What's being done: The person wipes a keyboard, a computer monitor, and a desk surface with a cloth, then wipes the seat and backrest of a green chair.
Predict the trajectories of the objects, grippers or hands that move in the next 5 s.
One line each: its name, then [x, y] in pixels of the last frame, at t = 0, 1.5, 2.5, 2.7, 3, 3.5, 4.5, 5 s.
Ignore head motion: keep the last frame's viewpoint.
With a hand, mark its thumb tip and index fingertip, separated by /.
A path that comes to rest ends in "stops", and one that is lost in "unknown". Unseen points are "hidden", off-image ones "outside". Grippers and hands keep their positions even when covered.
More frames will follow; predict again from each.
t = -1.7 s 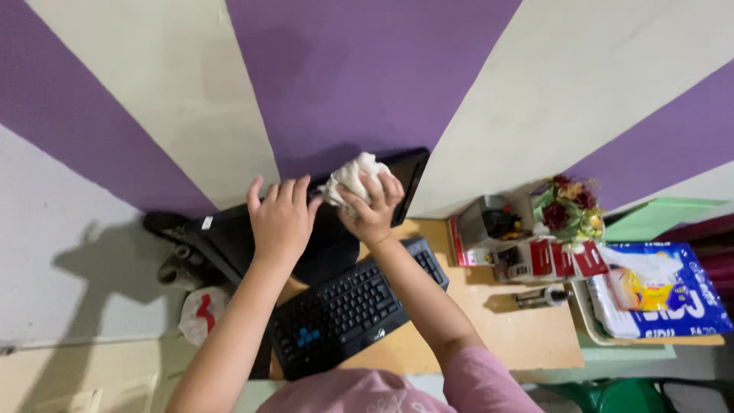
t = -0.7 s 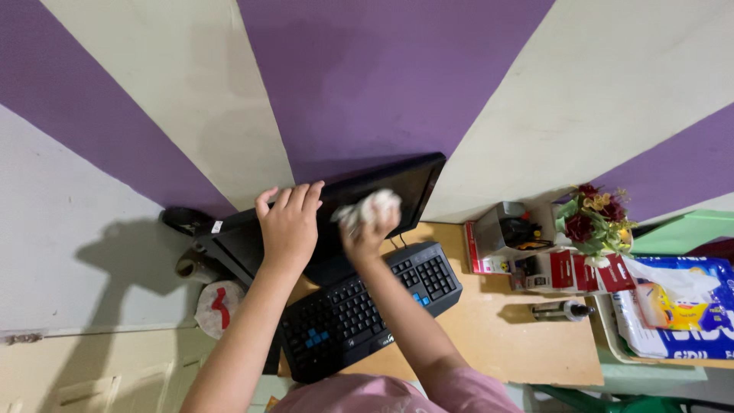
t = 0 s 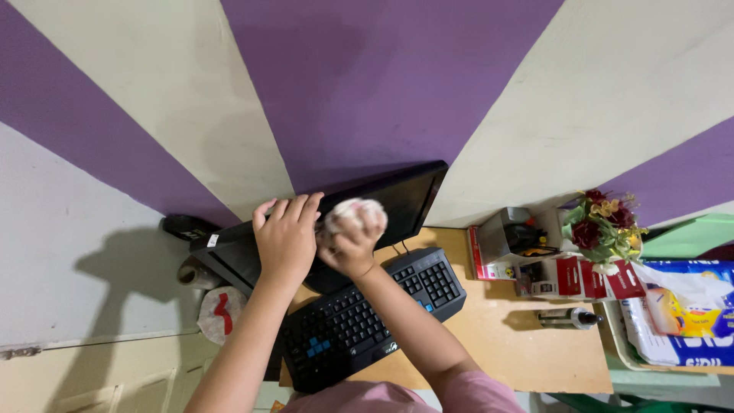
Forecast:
white cloth: [356, 218] [427, 214] [304, 265] [354, 236] [264, 238] [259, 235] [261, 253] [292, 276]
left hand: [316, 209]/[317, 193] [248, 291]/[233, 285] [235, 283]/[228, 271] [228, 280]/[219, 262] [215, 283]/[210, 249] [215, 279]/[212, 244] [197, 284]/[220, 251] [242, 282]/[230, 265]
right hand: [326, 231]/[339, 228] [415, 222]/[441, 216] [291, 282]/[282, 281] [340, 241]/[354, 226] [256, 249]/[246, 244] [247, 241]/[258, 239] [257, 262]/[266, 251] [292, 287]/[275, 285]

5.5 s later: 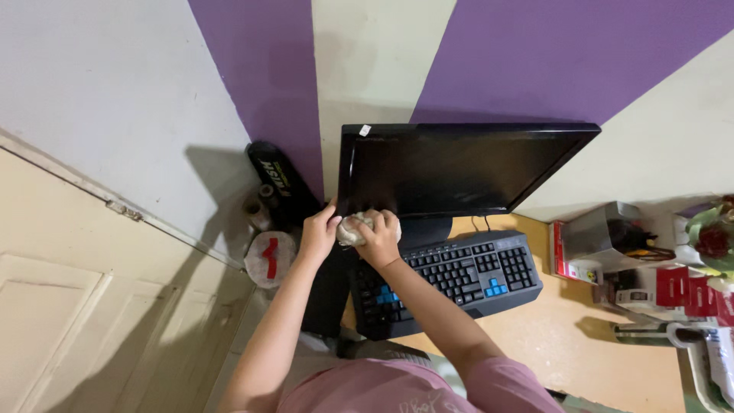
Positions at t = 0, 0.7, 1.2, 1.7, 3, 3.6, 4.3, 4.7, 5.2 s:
white cloth: [360, 227] [470, 221] [364, 221] [343, 120] [381, 143] [393, 227] [425, 227] [461, 219] [519, 227]
left hand: [340, 216]/[336, 201] [339, 214]/[333, 205] [330, 208]/[329, 195] [339, 161]/[333, 137] [320, 139]/[340, 122] [352, 234]/[340, 211] [352, 256]/[349, 254] [351, 254]/[348, 252] [377, 245]/[363, 223]
right hand: [356, 238]/[348, 221] [465, 226]/[476, 210] [356, 233]/[360, 213] [343, 137]/[358, 97] [376, 152]/[380, 136] [381, 244]/[379, 221] [408, 240]/[421, 224] [453, 228]/[461, 212] [511, 238]/[545, 220]

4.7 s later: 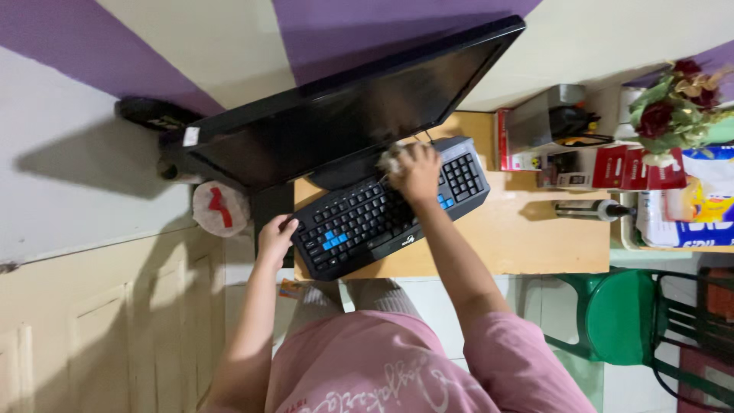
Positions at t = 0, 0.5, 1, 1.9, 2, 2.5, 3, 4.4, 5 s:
white cloth: [400, 159] [466, 156] [467, 241] [514, 256] [549, 255] [514, 261] [601, 250] [609, 239] [600, 222]
small dark spray bottle: [591, 210] [591, 210] [591, 210] [591, 210] [591, 210] [591, 210] [591, 210] [543, 221] [540, 214]
left hand: [297, 221]/[295, 217] [318, 210]/[295, 191] [432, 240]/[442, 200] [437, 242]/[454, 215] [440, 246]/[461, 230] [461, 277]/[472, 259] [531, 251]/[536, 229] [551, 231]/[554, 213] [550, 227]/[548, 205]
right hand: [394, 172]/[399, 153] [456, 168]/[490, 143] [450, 255]/[460, 248] [504, 264]/[509, 256] [541, 257]/[551, 247] [495, 273]/[505, 258] [578, 253]/[591, 245] [582, 243]/[601, 229] [588, 221]/[600, 209]

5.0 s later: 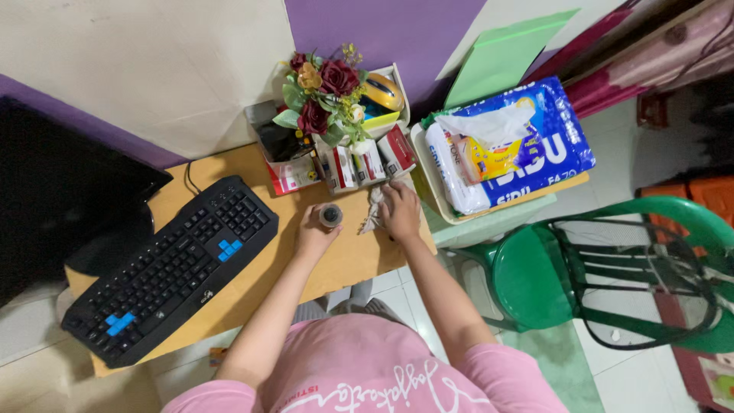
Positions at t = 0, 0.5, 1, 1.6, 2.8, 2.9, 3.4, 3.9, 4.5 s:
white cloth: [382, 204] [388, 209] [395, 213] [418, 238] [491, 316] [494, 311] [468, 306] [467, 303] [476, 322]
small dark spray bottle: [329, 217] [334, 214] [337, 207] [357, 192] hidden hidden hidden hidden hidden
red and white retail package: [396, 150] [395, 148] [382, 169] stops
left hand: [341, 227]/[328, 206] [343, 223]/[331, 196] [350, 214]/[331, 199] [377, 216]/[356, 199] [459, 302]/[434, 280] [458, 302]/[437, 277] [440, 311]/[426, 285] [430, 310]/[416, 284] [423, 305]/[406, 286]
right hand: [382, 205]/[386, 189] [394, 175]/[409, 154] [388, 241]/[390, 221] [409, 265]/[413, 242] [470, 325]/[475, 314] [478, 314]/[483, 305] [453, 312]/[455, 300] [451, 308]/[456, 295] [463, 326]/[471, 316]

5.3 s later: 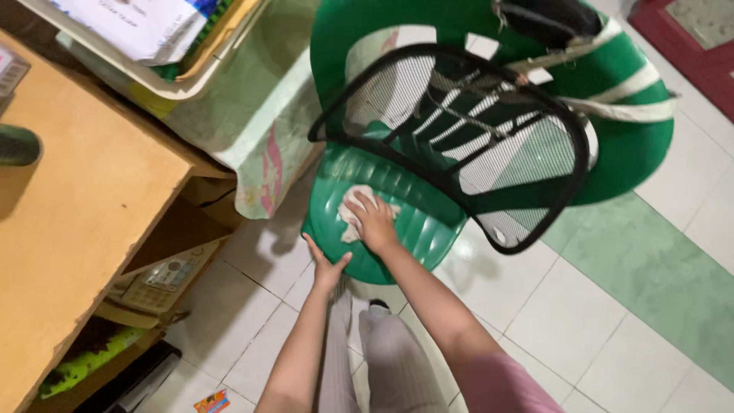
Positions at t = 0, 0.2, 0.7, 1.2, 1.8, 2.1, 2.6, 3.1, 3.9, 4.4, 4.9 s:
white cloth: [361, 210] [355, 190] [420, 260] [553, 62] [478, 111] [464, 107] [479, 128] [338, 161] [339, 174] [333, 132] [307, 166]
green plastic chair with mesh back support: [422, 161] [422, 161] [422, 161] [421, 201] [428, 242] [436, 280] [459, 276] [453, 265] [441, 234] [419, 263] [433, 266]
left hand: [351, 253]/[302, 231] [348, 253]/[301, 233] [342, 243]/[303, 206] [409, 78]/[407, 1] [380, 132]/[398, 64] [391, 119]/[360, 27] [468, 180]/[504, 126] [344, 173]/[305, 143] [362, 186]/[349, 143] [330, 152]/[335, 121] [299, 143]/[288, 135]
right hand: [353, 221]/[346, 200] [353, 203]/[348, 182] [426, 255]/[432, 246] [549, 126]/[575, 24] [483, 142]/[483, 87] [465, 159]/[510, 27] [497, 147]/[512, 92] [507, 135]/[519, 115] [513, 111]/[529, 91] [450, 145]/[460, 127] [473, 153]/[512, 148]

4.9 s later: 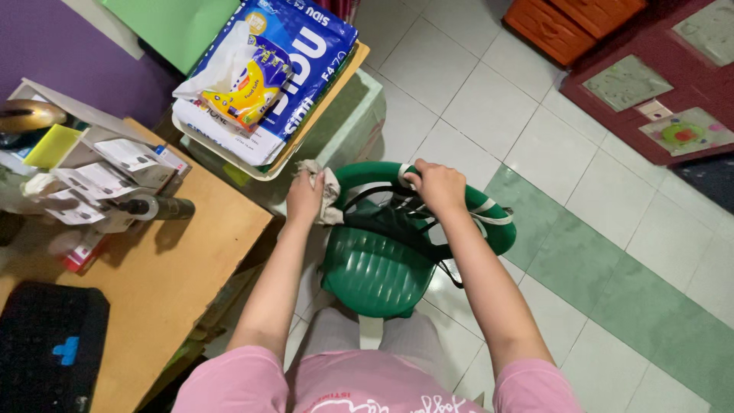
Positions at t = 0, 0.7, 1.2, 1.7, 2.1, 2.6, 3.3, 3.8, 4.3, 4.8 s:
white cloth: [322, 189] [334, 261] [363, 289] [368, 296] [309, 283] [224, 292] [181, 238] [132, 291] [145, 287] [211, 191]
green plastic chair with mesh back support: [392, 235] [419, 229] [412, 232] [405, 222] [388, 206] stops
left hand: [320, 176]/[312, 173] [334, 252]/[323, 245] [378, 301]/[353, 275] [374, 314]/[364, 277] [308, 292]/[294, 270] [207, 283]/[208, 270] [158, 304]/[131, 288] [115, 336]/[94, 322] [119, 339]/[93, 323] [152, 302]/[126, 280]
right hand: [405, 176]/[422, 175] [498, 170]/[509, 177] [500, 192]/[506, 201] [495, 203]/[495, 212] [393, 245]/[409, 224] [230, 282]/[226, 271] [191, 258]/[175, 232] [141, 297]/[107, 279] [152, 299]/[129, 278] [209, 187]/[209, 158]

